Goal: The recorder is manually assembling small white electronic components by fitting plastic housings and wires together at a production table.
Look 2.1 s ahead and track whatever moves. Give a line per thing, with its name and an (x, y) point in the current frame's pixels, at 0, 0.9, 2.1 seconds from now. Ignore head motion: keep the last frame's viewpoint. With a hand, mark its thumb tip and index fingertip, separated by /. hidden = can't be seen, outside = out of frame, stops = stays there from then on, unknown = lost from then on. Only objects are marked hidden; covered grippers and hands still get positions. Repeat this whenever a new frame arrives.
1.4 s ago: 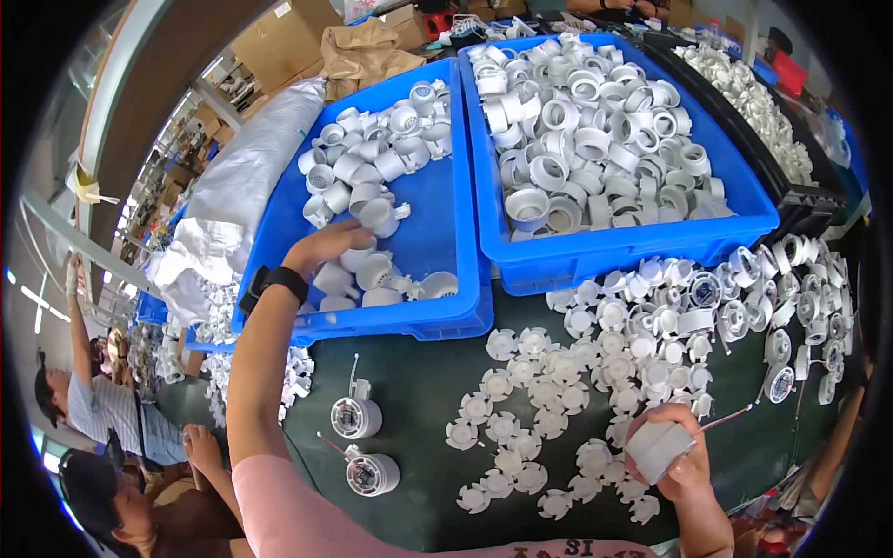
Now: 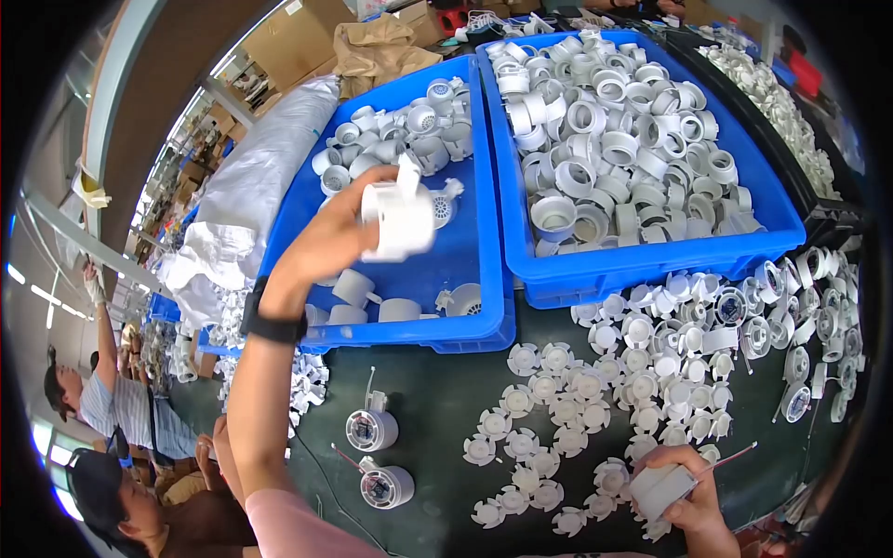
white perforated cup housing: (400, 223) (554, 397) (554, 397)
white perforated cup housing: (380, 202) (608, 449) (608, 449)
bunch of white cup housings: (400, 311) (406, 303) (438, 241)
left hand: (398, 248)/(410, 200) (430, 303)/(427, 284) (439, 252)/(449, 227)
right hand: (666, 510)/(655, 459) (663, 518)/(652, 467) (675, 499)/(652, 435)

